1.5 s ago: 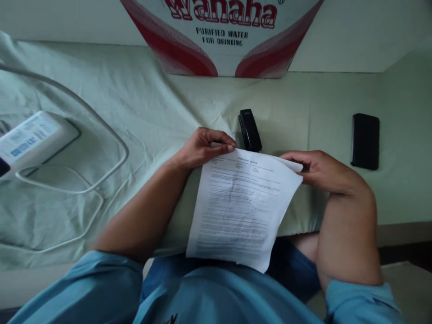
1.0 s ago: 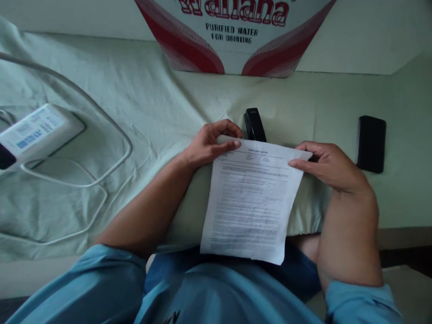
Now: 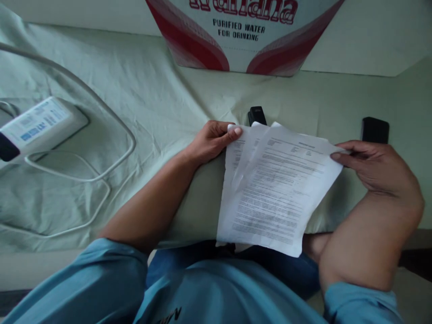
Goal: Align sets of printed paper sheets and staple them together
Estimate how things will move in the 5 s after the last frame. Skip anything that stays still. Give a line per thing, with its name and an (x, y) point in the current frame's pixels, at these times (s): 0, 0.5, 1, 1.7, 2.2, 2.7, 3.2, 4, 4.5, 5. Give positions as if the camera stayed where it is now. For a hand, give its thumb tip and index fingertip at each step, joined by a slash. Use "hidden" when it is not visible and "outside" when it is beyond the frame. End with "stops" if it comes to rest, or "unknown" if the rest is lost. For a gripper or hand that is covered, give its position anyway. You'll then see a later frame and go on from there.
stack of printed paper sheets: (275, 187) (276, 194) (273, 191) (268, 190) (269, 189) (276, 185) (281, 197) (271, 196) (268, 194) (266, 196)
left hand: (247, 130)/(232, 147) (247, 126)/(230, 144) (240, 121)/(228, 147) (246, 131)/(234, 147) (245, 130)/(232, 147) (243, 126)/(229, 146) (244, 125)/(229, 146) (244, 129)/(230, 148) (247, 129)/(231, 148) (249, 130)/(230, 149)
right hand: (329, 156)/(328, 150) (336, 173)/(340, 170) (315, 156)/(320, 152) (309, 153)/(311, 148) (312, 149)/(312, 146) (325, 151)/(330, 145) (352, 178)/(355, 169) (310, 154)/(314, 146) (305, 155)/(310, 145) (303, 155)/(308, 146)

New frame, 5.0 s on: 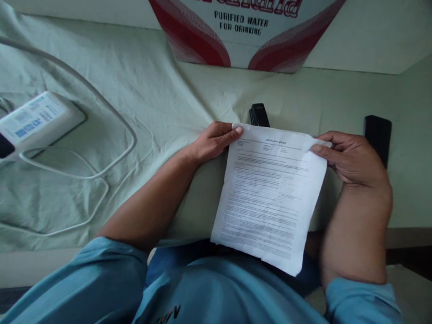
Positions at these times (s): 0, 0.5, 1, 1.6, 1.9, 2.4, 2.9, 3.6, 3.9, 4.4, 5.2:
stack of printed paper sheets: (267, 194) (263, 189) (261, 190) (249, 197) (258, 212) (259, 205) (262, 199) (261, 200) (261, 200) (261, 200) (254, 200)
black stapler: (259, 116) (259, 116) (259, 116) (259, 116) (259, 116) (259, 116) (259, 116) (260, 127) stops
left hand: (250, 128)/(231, 147) (253, 142)/(239, 147) (252, 142)/(241, 147) (251, 147)/(237, 152) (253, 147)/(255, 147) (250, 149)/(249, 152) (245, 142)/(246, 144) (247, 141)/(247, 144) (247, 141)/(247, 144) (247, 144)/(250, 143) (248, 149)/(244, 149)
right hand: (305, 154)/(310, 144) (300, 148)/(302, 144) (299, 140)/(292, 131) (283, 147)/(279, 152) (277, 157)/(276, 166) (277, 154)/(275, 156) (281, 141)/(273, 131) (266, 148)/(253, 134) (270, 149)/(257, 143) (275, 149)/(254, 145) (287, 171)/(282, 150)

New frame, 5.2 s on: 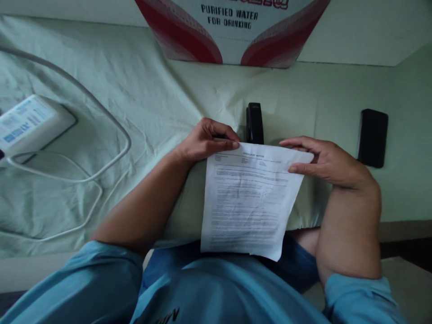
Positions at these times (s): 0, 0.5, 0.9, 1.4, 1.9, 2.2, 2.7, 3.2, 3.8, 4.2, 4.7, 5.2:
stack of printed paper sheets: (250, 198) (272, 163) (268, 153) (284, 143) (292, 148) (285, 150) (276, 158) (273, 163) (273, 165) (272, 164) (266, 163) (262, 160)
left hand: (243, 147)/(238, 147) (243, 141)/(240, 140) (231, 115)/(238, 133) (230, 120)/(234, 130) (222, 114)/(234, 131) (219, 104)/(219, 134) (223, 106)/(237, 128) (224, 108)/(236, 127) (231, 112)/(231, 133) (231, 113)/(232, 133) (226, 109)/(227, 135) (224, 108)/(228, 135)
right hand: (283, 168)/(278, 146) (309, 129)/(317, 117) (292, 146)/(298, 136) (321, 130)/(329, 122) (336, 122)/(345, 130) (312, 133)/(320, 124) (299, 136)/(305, 128) (302, 142)/(304, 134) (302, 145)/(303, 137) (301, 144)/(302, 135) (295, 150)/(297, 140) (297, 145)/(305, 140)

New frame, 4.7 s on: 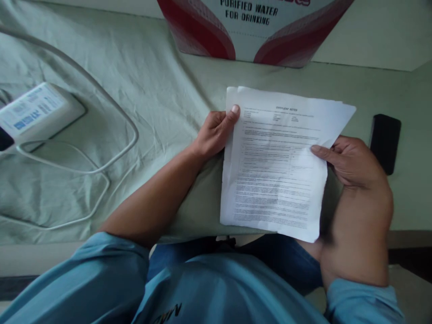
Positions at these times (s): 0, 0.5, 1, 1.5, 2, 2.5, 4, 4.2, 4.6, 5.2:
stack of printed paper sheets: (275, 164) (271, 161) (272, 160) (271, 159) (268, 160) (254, 177) (261, 208) (261, 204) (259, 198) (252, 201)
left hand: (239, 107)/(237, 133) (238, 106)/(238, 133) (241, 108)/(235, 137) (241, 110)/(241, 131) (246, 111)/(240, 133) (250, 124)/(247, 144) (250, 151)/(256, 153) (249, 148)/(255, 150) (248, 141)/(254, 141) (249, 139)/(252, 142)
right hand: (306, 152)/(308, 142) (308, 147)/(316, 142) (316, 139)/(333, 140) (314, 137)/(331, 138) (308, 136)/(325, 140) (291, 135)/(285, 116) (273, 153)/(269, 158) (272, 149)/(270, 156) (281, 149)/(276, 153) (276, 147)/(273, 152)

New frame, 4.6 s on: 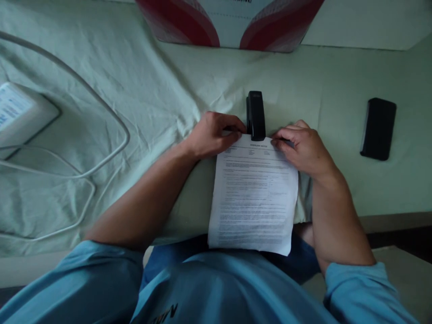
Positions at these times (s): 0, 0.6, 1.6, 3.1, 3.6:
right hand: (274, 141)/(269, 146) (269, 140)/(266, 145) (259, 138)/(253, 132) (259, 138)/(246, 135) (258, 138)/(246, 136)

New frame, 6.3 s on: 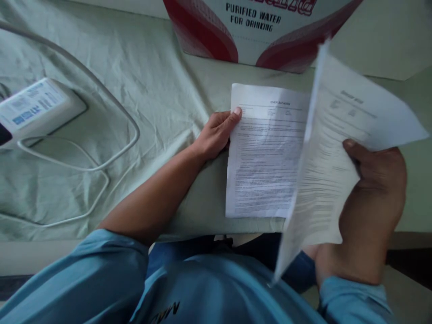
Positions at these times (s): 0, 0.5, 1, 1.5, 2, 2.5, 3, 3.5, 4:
stack of printed paper sheets: (311, 156) (290, 156) (286, 157) (282, 153) (280, 154) (278, 167) (274, 160) (258, 177) (250, 194)
right hand: (335, 142)/(354, 132) (315, 144)/(325, 135) (310, 143)/(319, 134) (317, 136)/(328, 127) (320, 131)/(328, 124) (314, 136)/(320, 129) (311, 134)/(318, 127) (294, 131)/(286, 117) (278, 140)/(273, 146)

